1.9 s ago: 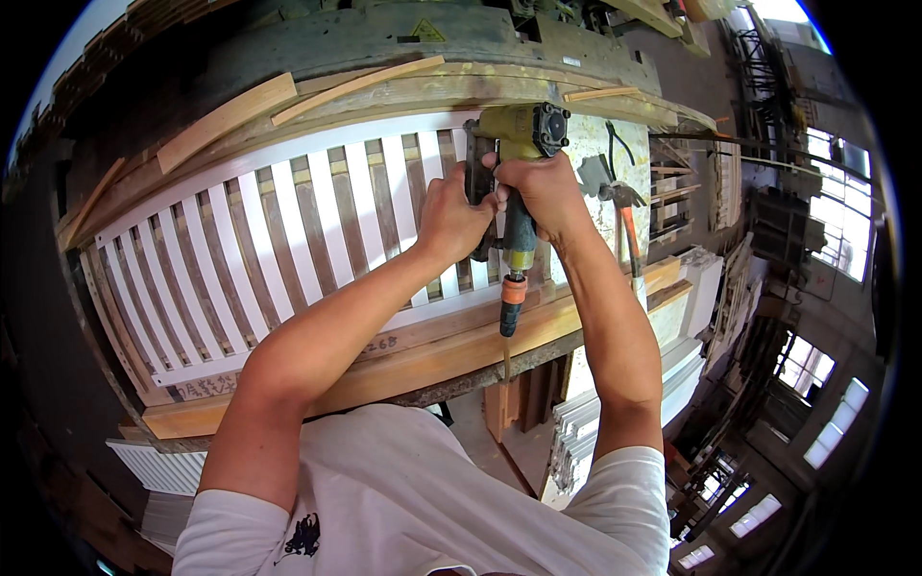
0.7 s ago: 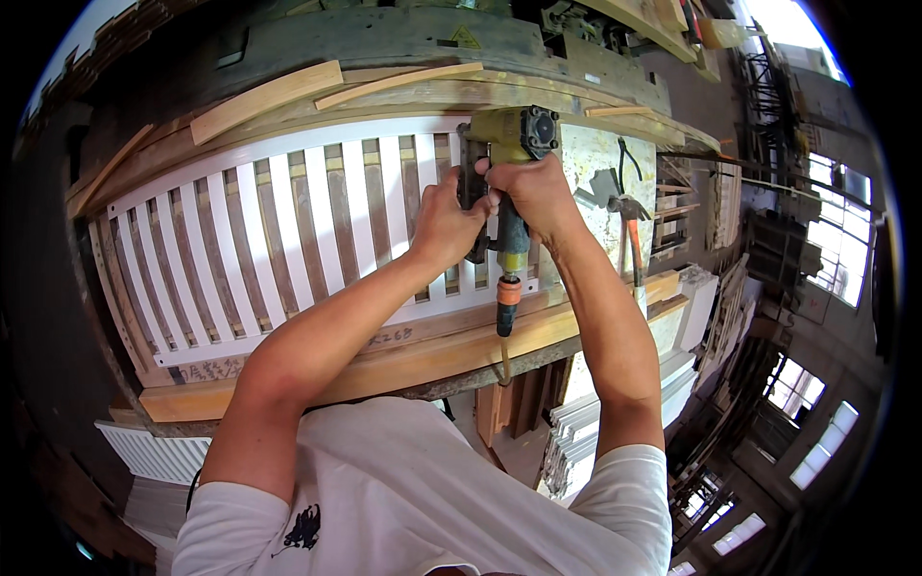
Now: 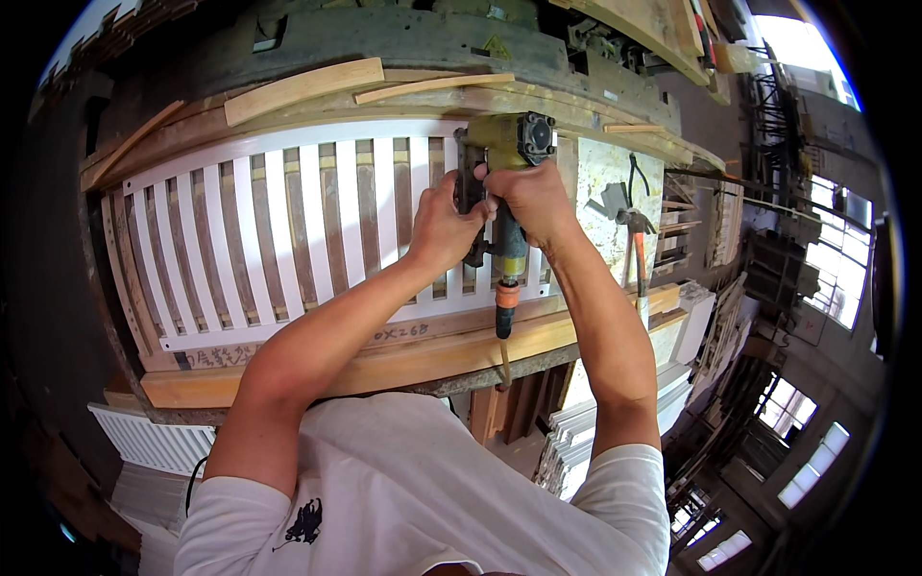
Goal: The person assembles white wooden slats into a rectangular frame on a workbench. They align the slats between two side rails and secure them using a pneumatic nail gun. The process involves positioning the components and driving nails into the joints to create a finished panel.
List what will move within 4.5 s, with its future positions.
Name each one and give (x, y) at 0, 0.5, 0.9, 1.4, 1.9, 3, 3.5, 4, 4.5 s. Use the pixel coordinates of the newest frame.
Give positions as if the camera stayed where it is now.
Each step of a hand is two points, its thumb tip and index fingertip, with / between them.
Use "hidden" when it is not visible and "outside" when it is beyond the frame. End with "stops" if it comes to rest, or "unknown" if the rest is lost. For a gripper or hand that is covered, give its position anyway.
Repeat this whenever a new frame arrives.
olive-green pneumatic nail gun: (503, 183) (479, 180) (473, 179) (449, 176) (441, 174) (367, 175) (344, 174) (332, 174) (296, 173)
left hand: (489, 204)/(477, 187) (466, 205)/(455, 180) (461, 201)/(452, 178) (438, 195)/(427, 181) (432, 195)/(418, 179) (368, 195)/(358, 184) (348, 201)/(338, 183) (336, 199)/(329, 182) (308, 194)/(299, 181)
right hand: (487, 181)/(483, 173) (461, 180)/(457, 173) (453, 181)/(449, 171) (428, 177)/(421, 170) (420, 176)/(415, 171) (335, 177)/(338, 183) (309, 179)/(306, 176) (295, 183)/(296, 176) (260, 185)/(266, 188)

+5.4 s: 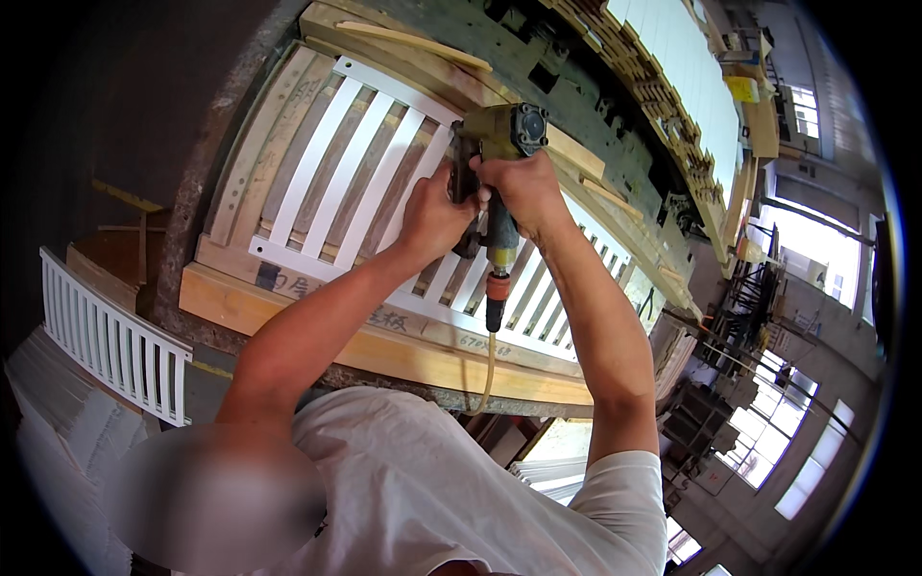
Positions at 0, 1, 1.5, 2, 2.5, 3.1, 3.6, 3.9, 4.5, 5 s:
olive-green pneumatic nail gun: (496, 174) (471, 152) (447, 131) (442, 128) (417, 107) (411, 105) (531, 315) (566, 392) (578, 390) (579, 390)
left hand: (482, 195)/(468, 173) (461, 175)/(446, 153) (441, 157)/(423, 145) (433, 158)/(420, 140) (414, 132)/(399, 110) (405, 144)/(396, 122) (504, 323)/(505, 298) (542, 393)/(548, 369) (557, 390)/(558, 371) (558, 391)/(560, 372)
right hand: (476, 164)/(480, 170) (448, 148)/(446, 142) (421, 123)/(430, 139) (413, 122)/(420, 124) (388, 108)/(387, 106) (381, 103)/(381, 108) (529, 313)/(525, 307) (575, 387)/(572, 379) (583, 387)/(580, 382) (583, 386)/(583, 379)

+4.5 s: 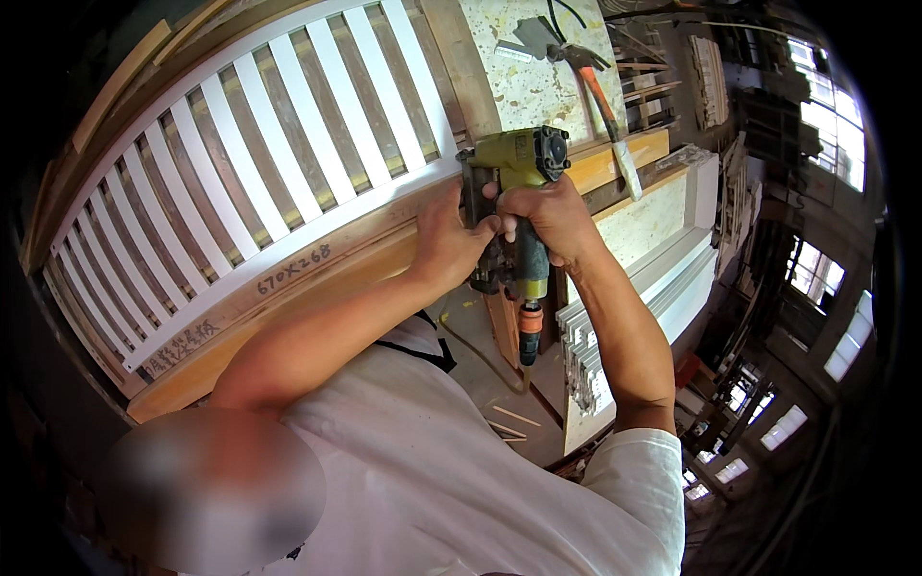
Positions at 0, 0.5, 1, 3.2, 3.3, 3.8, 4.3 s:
olive-green pneumatic nail gun: (517, 202) (514, 202) (488, 211) (410, 250) (398, 252) (377, 262) (349, 274)
left hand: (494, 219)/(479, 192) (492, 221)/(479, 192) (465, 229)/(453, 200) (404, 271)/(379, 233) (397, 276)/(372, 237) (376, 284)/(345, 241) (351, 295)/(323, 258)
right hand: (502, 200)/(497, 193) (495, 199)/(490, 189) (470, 215)/(460, 203) (381, 258)/(373, 243) (373, 262)/(364, 247) (350, 275)/(343, 258) (323, 286)/(316, 273)

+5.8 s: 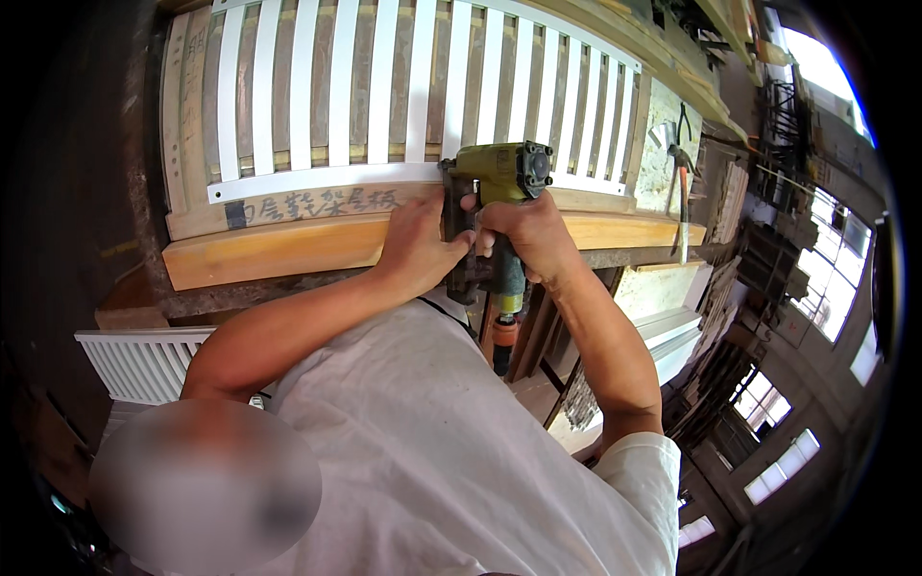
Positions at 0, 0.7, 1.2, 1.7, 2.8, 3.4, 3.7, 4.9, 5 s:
olive-green pneumatic nail gun: (497, 216) (453, 212) (442, 210) (414, 205) (373, 197) (338, 191) (337, 190) (291, 180) (293, 180)
left hand: (470, 233)/(456, 201) (425, 232)/(410, 202) (412, 232)/(395, 199) (390, 232)/(372, 200) (362, 230)/(335, 196) (339, 226)/(304, 195) (338, 225)/(300, 193) (306, 211)/(265, 200) (307, 212)/(266, 198)
right hand: (478, 212)/(475, 207) (432, 215)/(424, 205) (413, 217)/(406, 203) (378, 212)/(377, 208) (334, 214)/(332, 205) (301, 211)/(300, 206) (301, 210)/(300, 206) (257, 211)/(258, 203) (257, 208)/(259, 202)

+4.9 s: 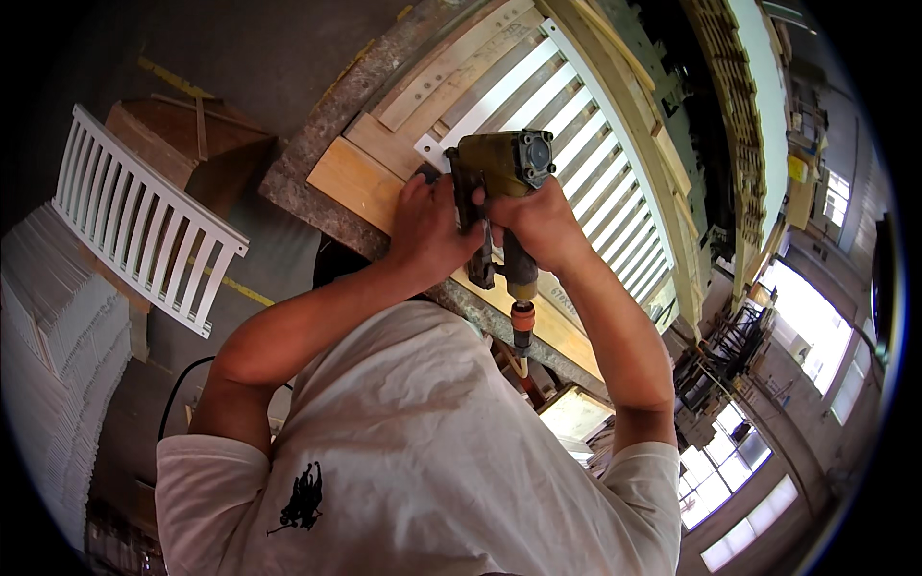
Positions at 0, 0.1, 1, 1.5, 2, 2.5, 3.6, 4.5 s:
olive-green pneumatic nail gun: (504, 203) (506, 205) (621, 345) (615, 329) (625, 346) stops
white slatted panel: (569, 156) (569, 156) (569, 156) (561, 191) (584, 205) (633, 257) (665, 314) (121, 292)
left hand: (479, 225)/(456, 189) (478, 226)/(456, 188) (511, 209)/(529, 178) (595, 145)/(610, 120) (620, 149)/(637, 133) (606, 253)/(638, 217) (671, 305)/(713, 300) (188, 323)/(188, 318)
right hand: (486, 207)/(482, 198) (488, 205)/(484, 199) (617, 339)/(628, 342) (615, 320)/(630, 323) (655, 317)/(672, 317) (691, 302)/(700, 297) (709, 365)/(718, 354) (235, 215)/(253, 217)

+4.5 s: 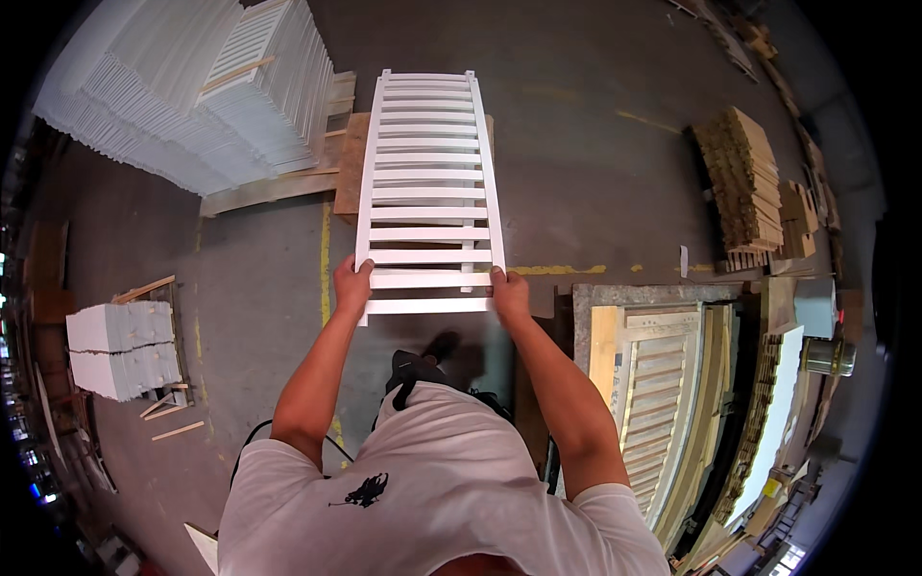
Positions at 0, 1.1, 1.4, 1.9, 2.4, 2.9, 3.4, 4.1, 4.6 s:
white slatted panel: (428, 187) (553, 307) stops
long white side rail: hidden hidden hidden outside outside outside (707, 426) stops
long white side rail: hidden hidden hidden outside outside outside outside (585, 473) (595, 456)
left hand: (371, 260)/(370, 258) (565, 349)/(573, 344) (609, 453)/(614, 450) (591, 499)/(593, 497) (572, 567)/(575, 568) (615, 544)/(621, 537) (704, 423)/(714, 420) (622, 480)/(645, 472) (598, 436)/(604, 436)
right hand: (496, 268)/(493, 281) (589, 418)/(599, 409) outside outside outside outside outside (571, 542)/(584, 537) (641, 505)/(649, 502)

